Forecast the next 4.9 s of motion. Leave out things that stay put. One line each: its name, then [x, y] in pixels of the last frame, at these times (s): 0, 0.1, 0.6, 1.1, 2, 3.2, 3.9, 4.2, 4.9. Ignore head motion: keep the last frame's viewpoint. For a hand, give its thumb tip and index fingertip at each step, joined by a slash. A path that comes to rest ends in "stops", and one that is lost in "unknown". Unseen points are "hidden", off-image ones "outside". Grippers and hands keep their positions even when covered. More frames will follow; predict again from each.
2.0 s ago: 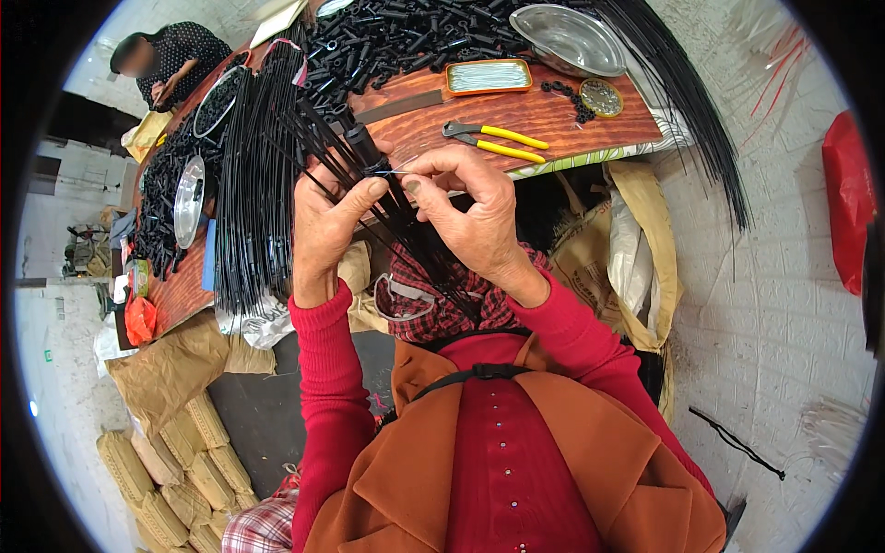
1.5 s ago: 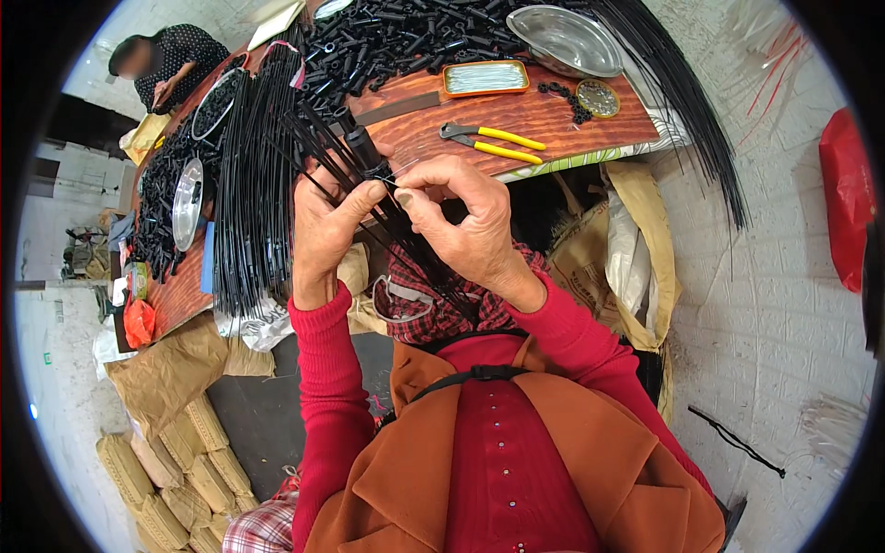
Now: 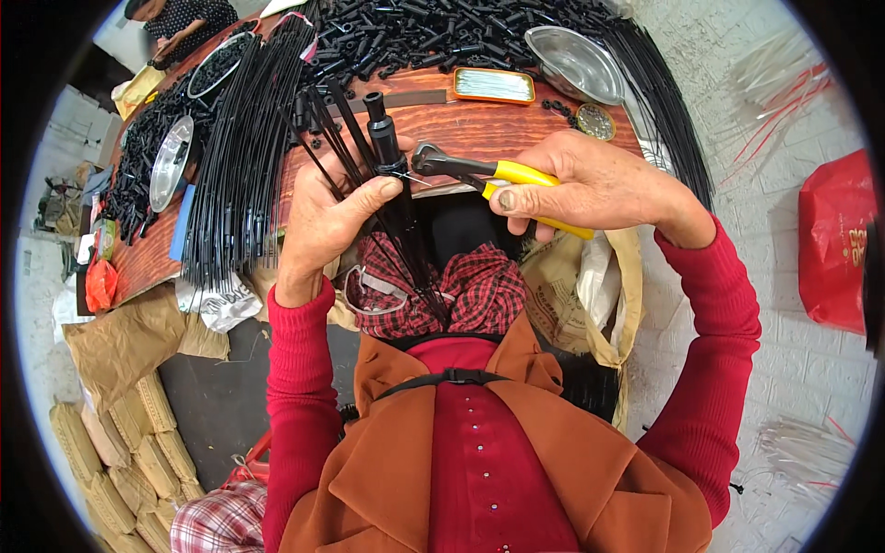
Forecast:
black umbrella rib assembly with runner: [393, 182] [394, 187] [394, 201] [367, 183] [385, 153] [372, 171] [401, 151] [424, 155] [414, 157]
yellow-handled cutting pliers: [498, 180] [499, 181] [502, 192] [462, 190] [441, 184] [447, 187] [524, 140] stops
left hand: [412, 194]/[410, 154] [412, 199]/[415, 162] [410, 214]/[413, 178] [384, 195]/[390, 163] [399, 162]/[399, 129] [383, 165]/[387, 143] [417, 150]/[414, 132] [436, 151]/[429, 128] [428, 154]/[420, 134]
right hand: [509, 212]/[524, 225] [509, 214]/[530, 227] [520, 232]/[558, 232] [473, 230]/[505, 232] [445, 222]/[463, 216] [465, 205]/[456, 209] [489, 163]/[496, 157] [454, 170]/[459, 161] [450, 171]/[463, 142]

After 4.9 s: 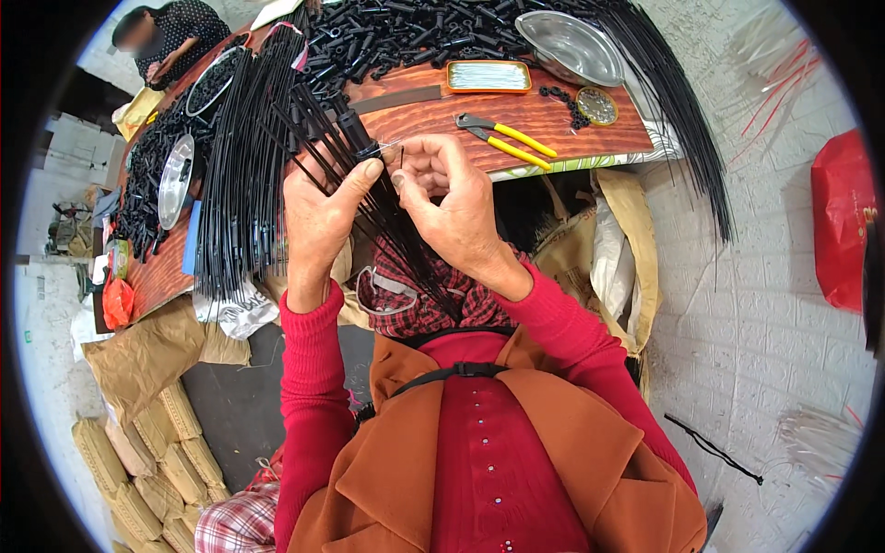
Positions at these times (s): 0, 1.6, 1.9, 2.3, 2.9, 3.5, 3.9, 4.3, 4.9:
black umbrella rib assembly with runner: [372, 177] [376, 181] [379, 181] [383, 184] [384, 183] [381, 185] [382, 183] [384, 181] [390, 172]
left hand: [385, 173]/[378, 152] [389, 174]/[385, 156] [393, 174]/[386, 156] [398, 178]/[390, 159] [402, 176]/[392, 164] [397, 177]/[389, 158] [398, 175]/[391, 157] [400, 170]/[395, 152] [407, 164]/[401, 150]
right hand: [410, 186]/[420, 155] [414, 185]/[413, 167] [417, 186]/[414, 168] [420, 182]/[418, 166] [421, 179]/[423, 171] [421, 188]/[420, 174] [421, 186]/[417, 172] [422, 182]/[422, 168] [421, 172]/[437, 158]

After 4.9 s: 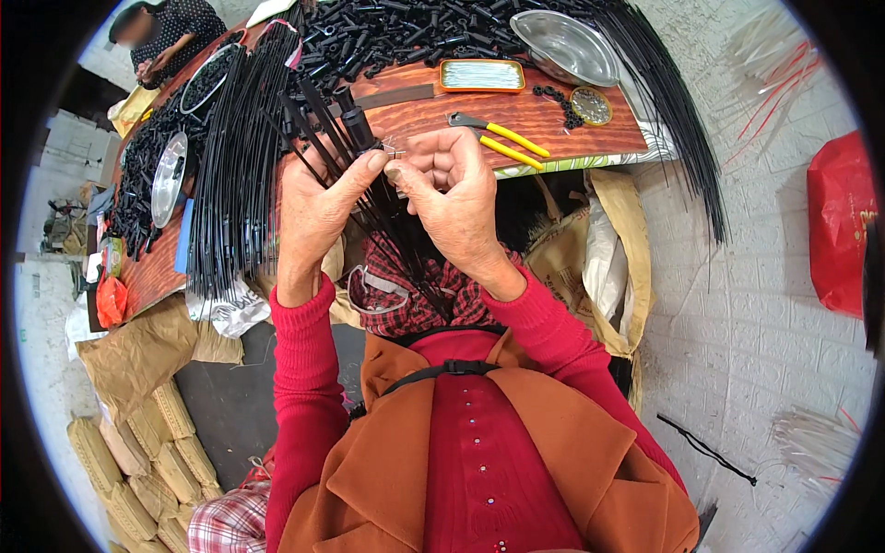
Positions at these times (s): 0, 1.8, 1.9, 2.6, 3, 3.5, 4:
left hand: [390, 165]/[386, 150] [384, 172]/[387, 130] [384, 171]/[386, 129] [379, 176]/[374, 140] [384, 174]/[378, 141] [393, 171]/[385, 138] [403, 171]/[397, 137]
right hand: [404, 173]/[422, 158] [397, 187]/[371, 209] [398, 185]/[372, 207] [409, 176]/[402, 141] [411, 180]/[411, 165] [410, 158]/[415, 155] [426, 174]/[429, 187]

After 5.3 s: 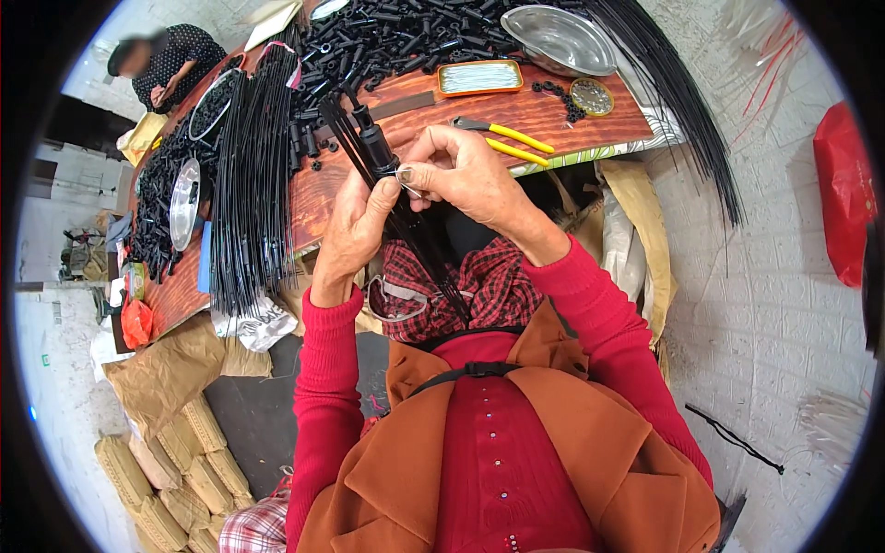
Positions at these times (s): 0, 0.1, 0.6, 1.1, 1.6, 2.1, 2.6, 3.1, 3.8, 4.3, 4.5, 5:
black umbrella rib assembly with runner: [393, 185] [388, 185] [382, 181] [386, 178] [380, 174] [355, 187] [364, 200] [361, 201] [367, 193] [402, 180] [416, 176] [442, 166]
yellow-handled cutting pliers: [502, 137] [502, 137] [502, 137] [502, 137] [485, 129] [463, 140] [440, 173] [437, 165] [442, 158] [489, 171] [509, 172] [529, 188]
left hand: [409, 185]/[412, 146] [408, 184]/[414, 151] [399, 179]/[408, 148] [407, 176]/[409, 153] [392, 168]/[397, 151] [366, 180]/[375, 170] [379, 193]/[385, 182] [380, 196]/[384, 174] [386, 190]/[388, 169] [428, 187]/[429, 164] [446, 186]/[446, 157] [469, 184]/[465, 157]
right hand: [411, 183]/[421, 180] [411, 180]/[421, 176] [416, 181]/[413, 170] [434, 181]/[419, 176] [502, 150]/[506, 137] [476, 157]/[485, 176] [487, 198]/[472, 184] [507, 178]/[455, 167] [485, 180]/[468, 159] [496, 188]/[539, 217] [513, 186]/[553, 218] [533, 177]/[585, 217]

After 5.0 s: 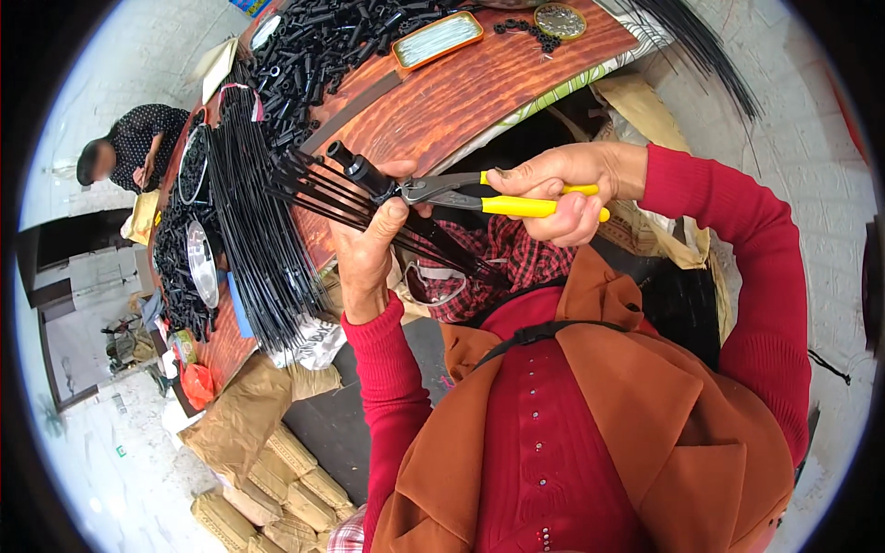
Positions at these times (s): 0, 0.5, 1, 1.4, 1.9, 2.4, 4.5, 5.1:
black umbrella rib assembly with runner: [387, 202] [396, 210] [393, 208] [384, 217] [377, 220] [377, 221] [372, 248] [370, 248]
yellow-handled cutting pliers: [492, 192] [505, 198] [487, 173] [473, 181] [465, 179] [466, 177] [460, 213] [471, 222]
left hand: [420, 215]/[414, 175] [427, 222]/[420, 186] [422, 219]/[411, 177] [412, 224]/[406, 186] [402, 225]/[388, 193] [405, 226]/[401, 189] [399, 249]/[397, 210] [398, 253]/[390, 197]
right hand: [497, 170]/[577, 196] [509, 187]/[575, 220] [523, 198]/[534, 148] [517, 210]/[517, 189] [528, 185]/[512, 160] [517, 200]/[486, 183] [497, 244]/[497, 189] [503, 244]/[516, 249]

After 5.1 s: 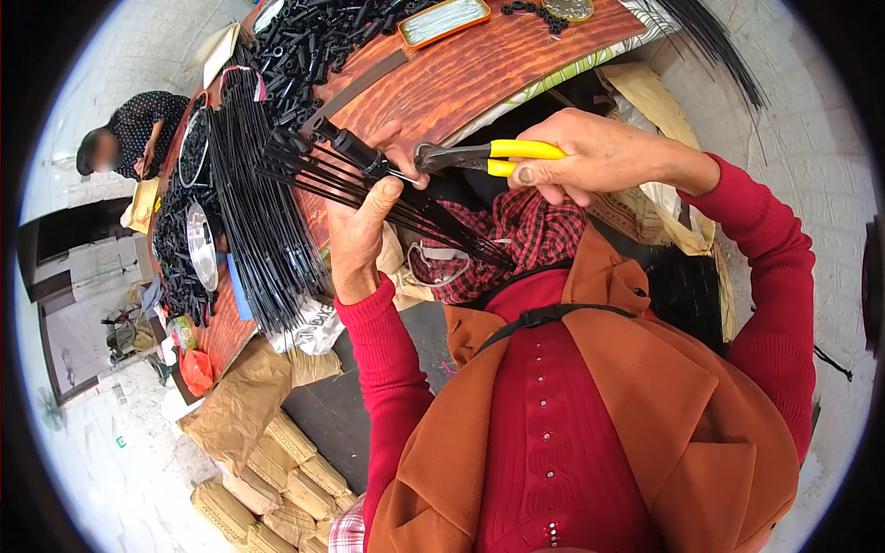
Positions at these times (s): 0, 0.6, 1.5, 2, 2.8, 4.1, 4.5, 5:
black umbrella rib assembly with runner: [380, 188] [393, 173] [381, 185] [387, 184] [391, 186] [403, 182] [421, 176] [411, 180]
yellow-handled cutting pliers: [495, 158] [422, 123] [472, 143] [473, 144] [481, 151] [491, 145] [523, 171] [512, 181]
left hand: [412, 190]/[404, 138] [421, 165]/[398, 133] [412, 180]/[401, 143] [423, 179]/[418, 152] [425, 194]/[417, 157] [431, 190]/[420, 157] [454, 197]/[448, 155] [443, 195]/[437, 158]
right hand: [527, 185]/[539, 197] [454, 176]/[449, 136] [499, 167]/[486, 164] [525, 152]/[484, 141] [510, 172]/[512, 157] [534, 176]/[522, 128] [550, 169]/[573, 220] [545, 182]/[547, 255]

